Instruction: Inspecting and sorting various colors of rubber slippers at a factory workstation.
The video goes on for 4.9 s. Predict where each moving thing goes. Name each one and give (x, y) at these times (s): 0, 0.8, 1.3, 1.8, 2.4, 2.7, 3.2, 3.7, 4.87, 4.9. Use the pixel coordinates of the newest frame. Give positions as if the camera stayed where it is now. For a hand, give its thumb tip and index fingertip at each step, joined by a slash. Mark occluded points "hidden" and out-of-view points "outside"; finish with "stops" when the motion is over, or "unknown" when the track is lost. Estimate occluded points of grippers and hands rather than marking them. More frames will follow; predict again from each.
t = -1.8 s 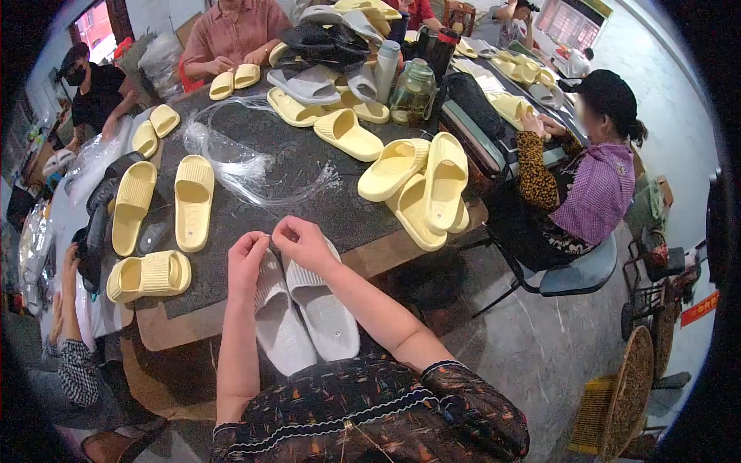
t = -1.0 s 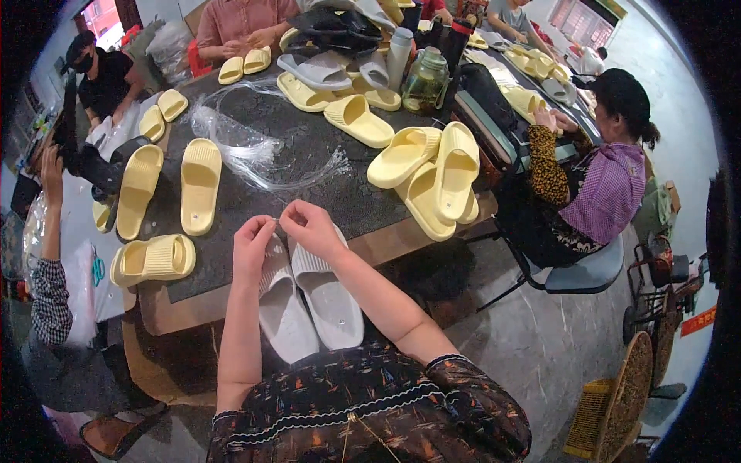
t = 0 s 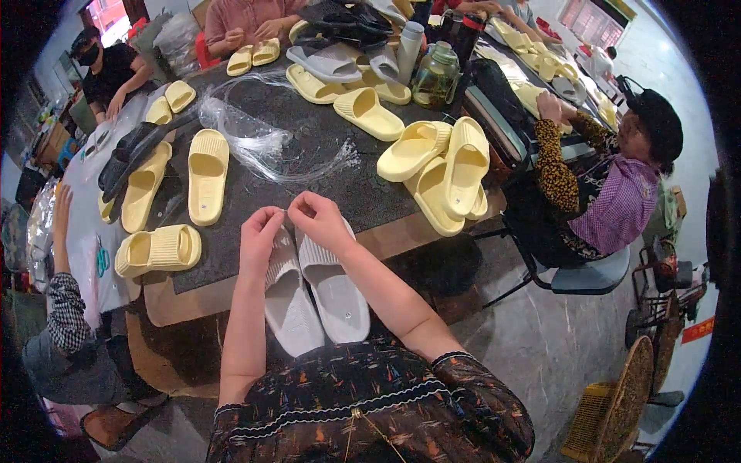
light gray slipper: (291, 296) (291, 296) (291, 296) (291, 296) (291, 296) (291, 296) (279, 285) (341, 223) (331, 110) (331, 110)
light gray slipper: (336, 286) (336, 286) (336, 286) (336, 286) (336, 286) (336, 286) (324, 255) (395, 176) (461, 122) (461, 122)
yellow slipper: (150, 256) (150, 256) (150, 256) (150, 256) (150, 256) (150, 256) (150, 256) (164, 271) (247, 283) (248, 283)
yellow slipper: (168, 247) (168, 247) (168, 247) (168, 247) (168, 247) (168, 247) (168, 247) (179, 271) (280, 224) (282, 225)
left hand: (281, 215)/(284, 214) (281, 214)/(284, 213) (282, 215)/(284, 212) (286, 216)/(289, 216) (289, 215)/(291, 213) (250, 206)/(240, 197) (163, 202)/(138, 190) (137, 267)/(132, 246) (282, 266)/(252, 242) (281, 265)/(253, 241)
right hand: (292, 210)/(295, 212) (291, 210)/(295, 212) (292, 211)/(295, 212) (295, 214)/(296, 213) (296, 212)/(298, 212) (318, 244)/(329, 235) (302, 279)/(323, 267) (385, 216)/(401, 206) (290, 252)/(288, 208) (292, 248)/(291, 206)

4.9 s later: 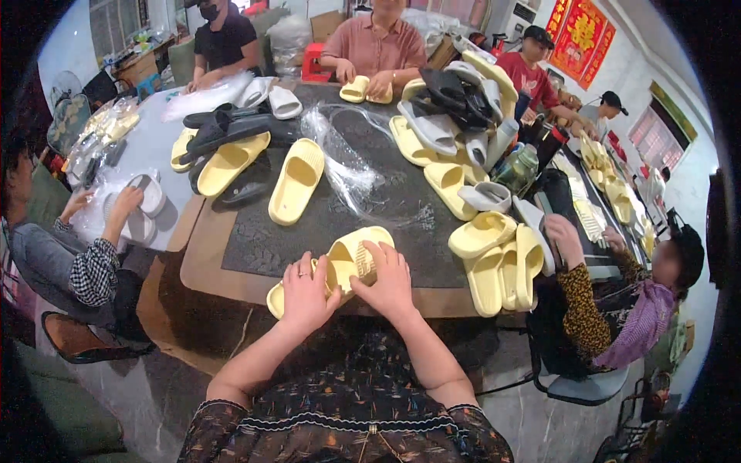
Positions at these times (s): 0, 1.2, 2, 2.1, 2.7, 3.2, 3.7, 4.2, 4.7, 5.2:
yellow slipper: (299, 291) (331, 300) (332, 305) stops
yellow slipper: (359, 255) (375, 306) (381, 305) stops
clear plastic tie: hidden hidden hidden (413, 213) (443, 179) (548, 172) (410, 313) (336, 307) stops
left hand: (337, 288)/(322, 257) (339, 292)/(346, 264) (353, 298)/(346, 273) (352, 296)/(346, 271) (352, 297)/(344, 271) (352, 297)/(346, 270) (347, 296)/(339, 269) (352, 270)/(345, 271) stops
right hand: (355, 278)/(370, 242) (390, 303)/(383, 274) (418, 205)/(425, 203) (417, 205)/(423, 206) (450, 168)/(450, 169) (563, 172)/(558, 171) (412, 312)/(417, 308) (340, 308)/(339, 314) (331, 303)/(338, 307) (340, 309)/(336, 311)

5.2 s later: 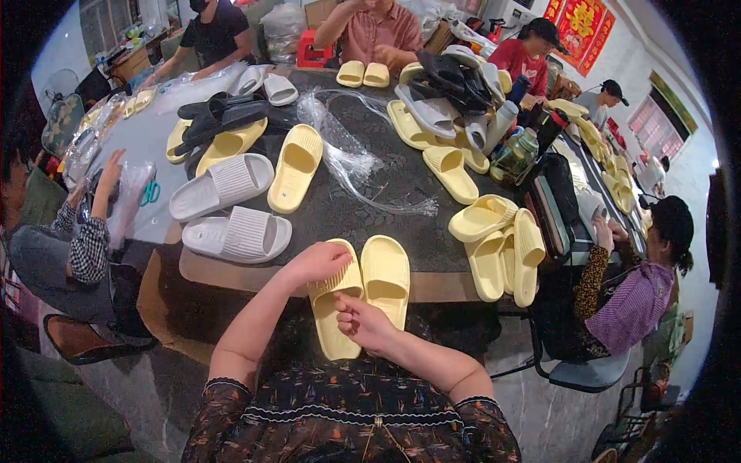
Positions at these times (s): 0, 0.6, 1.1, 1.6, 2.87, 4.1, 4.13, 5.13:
clear plastic tie: (337, 291) (333, 291) (336, 290) (336, 288) (328, 232) (391, 283) (392, 283) (380, 234)
left hand: (350, 258)/(345, 260) (351, 259)/(349, 259) (351, 259)/(348, 257) (351, 258)/(350, 256) (322, 233)/(318, 222) (384, 236)/(384, 239) (384, 237)/(384, 240) (377, 233)/(377, 230)
right hand: (343, 296)/(338, 299) (332, 292)/(332, 293) (338, 293)/(331, 295) (336, 293)/(330, 296) (480, 288)/(474, 283) (398, 291)/(396, 290) (397, 288)/(395, 288) (386, 303)/(379, 295)

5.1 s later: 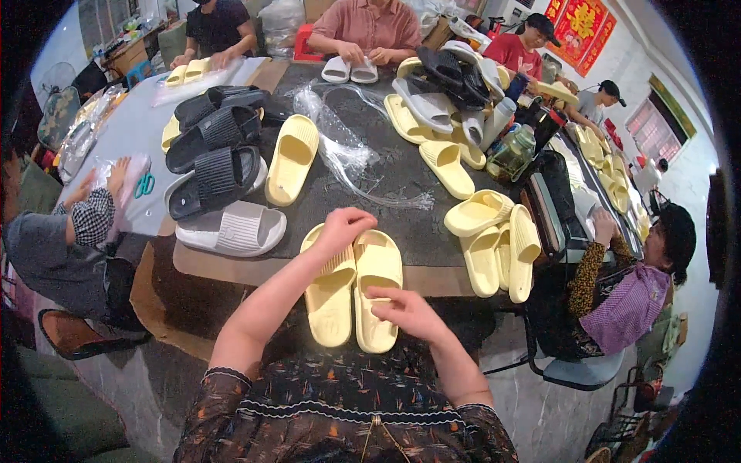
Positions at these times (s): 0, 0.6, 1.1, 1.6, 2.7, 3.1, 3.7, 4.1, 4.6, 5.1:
clear plastic tie: (375, 227) (361, 211) (366, 202) (360, 207) (366, 211) (364, 216) stops
left hand: (372, 226)/(372, 223) (351, 204)/(357, 202) (354, 206)/(360, 199) (353, 205)/(356, 199) (360, 211)/(361, 209) (359, 213)/(361, 212) stops
right hand: (381, 297)/(374, 289) (364, 221)/(362, 220) (372, 213)/(370, 208) (367, 217)/(366, 214) (372, 215)/(371, 214) (370, 217)/(369, 217) stops

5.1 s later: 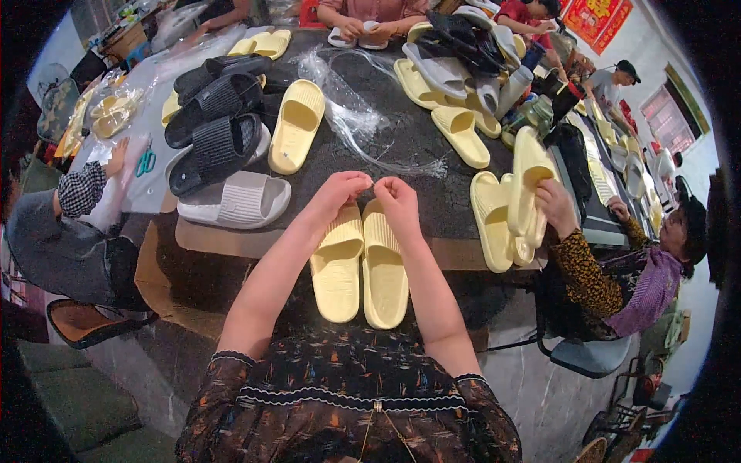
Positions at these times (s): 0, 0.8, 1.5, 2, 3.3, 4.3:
yellow slipper: (337, 263) (337, 263) (337, 263) (337, 263) (346, 250) (506, 182)
yellow slipper: (384, 266) (384, 266) (384, 266) (384, 266) (396, 234) (547, 216)
black slipper: (213, 109) (213, 109) (213, 109) (213, 109) (220, 95) (338, 190)
black slipper: (215, 153) (215, 153) (215, 153) (215, 153) (231, 145) (392, 221)
left hand: (369, 182)/(371, 185) (371, 185)/(372, 190) (372, 181)/(373, 182) (369, 177)/(370, 178) (206, 101)/(198, 102) (347, 208)/(348, 201)
right hand: (377, 185)/(376, 187) (378, 186)/(377, 189) (382, 185)/(381, 185) (388, 181)/(388, 181) (372, 247)/(387, 248) (398, 250)/(415, 205)

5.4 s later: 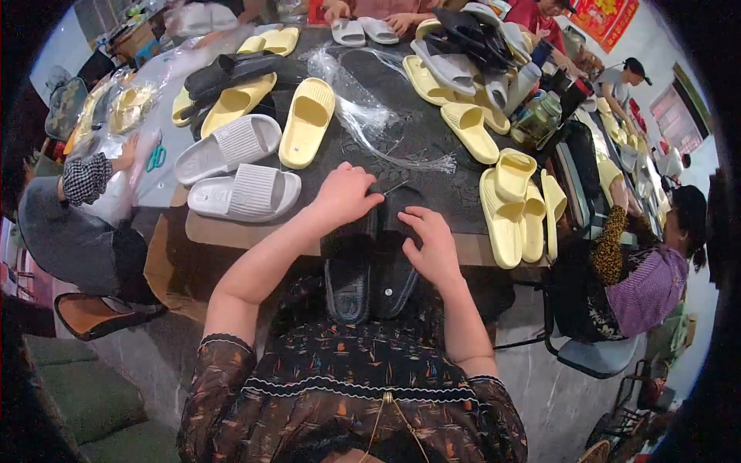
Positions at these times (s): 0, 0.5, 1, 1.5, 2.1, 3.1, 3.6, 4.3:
clear plastic tie: (394, 189) (386, 185) (379, 182) (385, 181) (383, 180) (389, 178) (385, 181) (387, 186)
left hand: (376, 198)/(372, 185) (381, 184)/(380, 184) stops
right hand: (411, 240)/(405, 216) (415, 241)/(407, 218) (381, 188)/(382, 182) (391, 183)/(389, 182) (393, 182)/(391, 180) (401, 177)/(398, 175) (391, 182)/(390, 180) (393, 184)/(392, 182)

